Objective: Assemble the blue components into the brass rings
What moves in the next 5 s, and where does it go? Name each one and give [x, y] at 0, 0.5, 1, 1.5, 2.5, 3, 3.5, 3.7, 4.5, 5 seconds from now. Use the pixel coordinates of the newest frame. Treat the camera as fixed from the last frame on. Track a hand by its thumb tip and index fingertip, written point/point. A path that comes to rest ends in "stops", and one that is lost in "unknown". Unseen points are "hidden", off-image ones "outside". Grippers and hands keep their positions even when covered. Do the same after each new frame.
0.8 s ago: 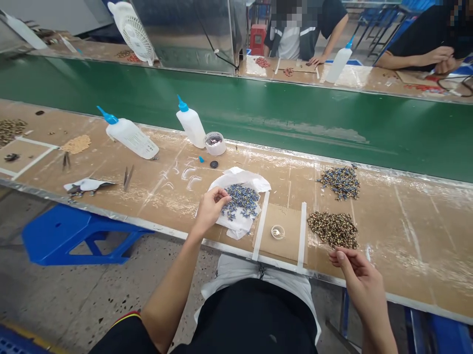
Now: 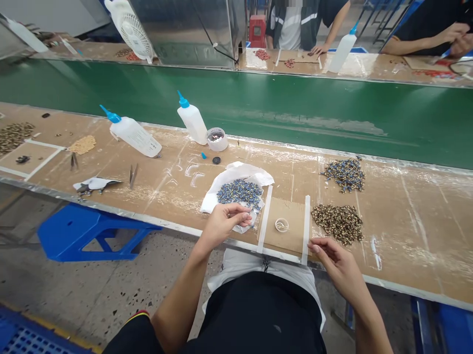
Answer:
thin wooden glue stick: hidden hidden hidden hidden [282, 228] [281, 223] [283, 225] [284, 226] [299, 234] [291, 237]
left hand: [250, 214]/[251, 213] [247, 210]/[250, 209] [257, 224]/[260, 225] [256, 224]/[254, 224] [256, 230]/[258, 227] [262, 232]/[262, 235] [262, 233]/[263, 233] [270, 242]/[271, 241] [280, 244]/[281, 245] [282, 244]/[283, 245]
right hand: [316, 249]/[311, 244] [299, 236]/[297, 231] [301, 239]/[297, 237] [300, 240]/[298, 238] [284, 230]/[281, 231] [286, 222]/[282, 222] [279, 223]/[277, 225] [289, 224]/[286, 226] [310, 232]/[307, 232] [299, 235]/[298, 235]

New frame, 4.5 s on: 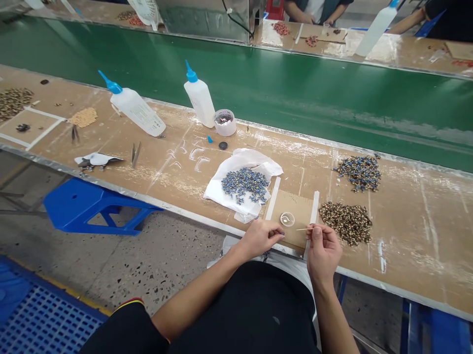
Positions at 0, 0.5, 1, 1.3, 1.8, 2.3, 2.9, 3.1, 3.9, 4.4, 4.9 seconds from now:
thin wooden glue stick: [304, 229] [295, 232] [294, 233] [293, 233] [298, 227] [291, 219] hidden hidden hidden hidden hidden
left hand: [284, 237]/[284, 238] [285, 238]/[286, 238] [284, 237]/[285, 238] [284, 238]/[285, 238] [284, 238]/[285, 237] [282, 236]/[285, 237] [282, 234]/[281, 235] [283, 233]/[281, 234] [284, 235]/[281, 236] [292, 244]/[291, 245] [294, 239]/[295, 241]
right hand: [317, 228]/[312, 228] [305, 230]/[303, 230] [301, 232]/[300, 231] [300, 232]/[299, 231] [309, 226]/[307, 225] [295, 222]/[292, 221] [364, 250]/[363, 247] [350, 243]/[352, 241] [356, 241]/[353, 238] [355, 235]/[352, 230] [362, 240]/[359, 236]

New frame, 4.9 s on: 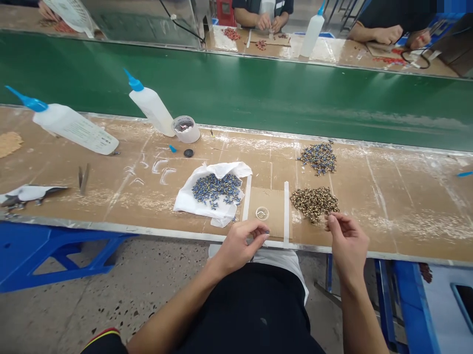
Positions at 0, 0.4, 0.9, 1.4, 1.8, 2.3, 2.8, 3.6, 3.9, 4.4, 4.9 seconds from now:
small blue component: hidden [273, 229] [273, 231] [272, 234] [269, 238] [271, 235] [275, 232] [275, 243] [277, 243] [281, 242] [284, 241]
small brass ring: [328, 216] [283, 227] [277, 230] [275, 232] [272, 237] [274, 234] [278, 231] [278, 241] [275, 241] [287, 245] [287, 241]
left hand: [267, 235]/[269, 235] [272, 233]/[275, 234] [271, 232]/[274, 235] [266, 230]/[267, 240] [263, 234]/[261, 247] [269, 235]/[268, 241] [271, 234]/[273, 241] [264, 243]/[268, 256] [269, 242]/[268, 258] [288, 241]/[282, 264] [279, 244]/[278, 254]
right hand: [327, 220]/[326, 217] [286, 229]/[286, 225] [280, 232]/[279, 231] [277, 236]/[279, 243] [274, 239]/[279, 249] [277, 238]/[278, 243] [281, 236]/[281, 234] [280, 243]/[288, 256] [281, 244]/[283, 250] [290, 248]/[289, 247] [289, 245]/[289, 245]

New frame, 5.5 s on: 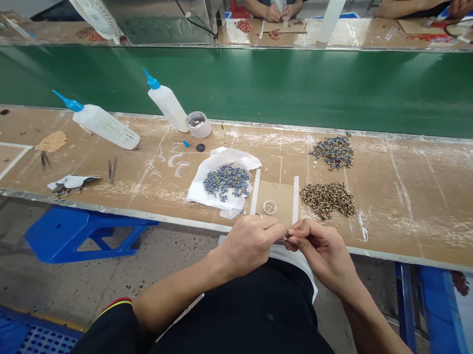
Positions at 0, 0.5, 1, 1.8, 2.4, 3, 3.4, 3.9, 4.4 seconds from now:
small brass ring: [289, 235] [284, 237] [285, 231] [281, 233] [285, 234] [286, 239] [284, 243] [279, 241] [312, 203]
left hand: [271, 230]/[274, 245] [264, 236]/[270, 249] [276, 229]/[271, 243] [271, 234]/[266, 248] [277, 236]/[277, 243] [279, 238]/[278, 247] [272, 236]/[271, 250] [263, 236]/[267, 249] [232, 216]/[233, 217]
right hand: [291, 240]/[298, 249] [287, 239]/[294, 251] [287, 235]/[285, 238] [288, 238]/[285, 239] [288, 240]/[287, 237] [290, 243]/[290, 244] [288, 247]/[289, 255] [283, 242]/[289, 253] [316, 197]/[317, 202]

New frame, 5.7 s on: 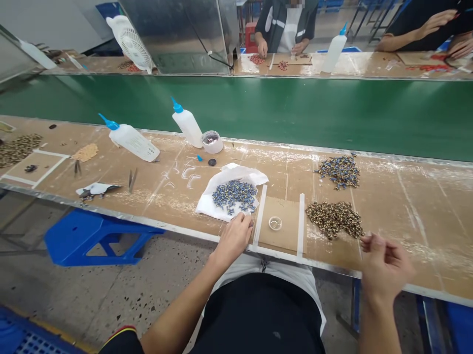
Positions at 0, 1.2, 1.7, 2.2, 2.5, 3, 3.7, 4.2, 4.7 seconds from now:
thin wooden glue stick: hidden [278, 221] [280, 221] [291, 233] [285, 236] [283, 236] [280, 240] hidden hidden
left hand: [249, 227]/[251, 230] [259, 239]/[261, 239] [268, 251]/[271, 250] [275, 247]/[276, 246] [276, 244]/[277, 245] [277, 244]/[277, 245] [276, 244]/[276, 246] [276, 244]/[273, 244] [275, 240]/[273, 241]
right hand: [372, 239]/[368, 238] [281, 220]/[277, 222] [284, 220]/[280, 222] [301, 229]/[297, 232] [293, 232]/[291, 233] [289, 234]/[287, 234] [286, 238]/[286, 236] [290, 226]/[288, 226] [341, 241]/[338, 238]

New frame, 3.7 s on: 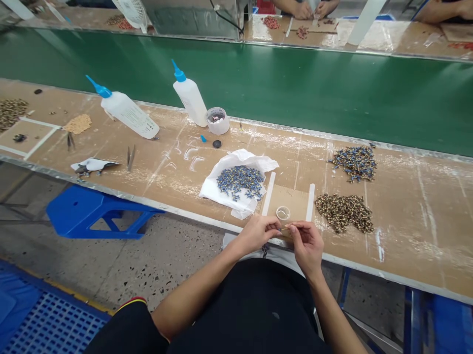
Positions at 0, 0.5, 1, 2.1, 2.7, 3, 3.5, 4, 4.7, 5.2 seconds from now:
small blue component: [280, 232] hidden hidden hidden hidden hidden [286, 233] [297, 232] [299, 239] [296, 243]
small brass ring: hidden hidden hidden hidden hidden hidden [321, 225] [304, 230] [303, 239] [299, 242]
left hand: [281, 233]/[281, 235] [281, 233]/[278, 233] [280, 229]/[278, 230] [281, 227]/[278, 230] [280, 226]/[278, 228] [281, 231]/[278, 232] [285, 235]/[288, 235] [294, 231]/[295, 236] [291, 235]/[293, 245] [286, 238]/[287, 250]
right hand: [292, 228]/[292, 226] [298, 217]/[296, 216] [349, 235]/[346, 231] [352, 222]/[348, 220] [343, 223]/[342, 225] [335, 223]/[334, 228] [323, 227]/[322, 229] [307, 232]/[305, 232] [304, 242]/[305, 249] [302, 244]/[302, 256]

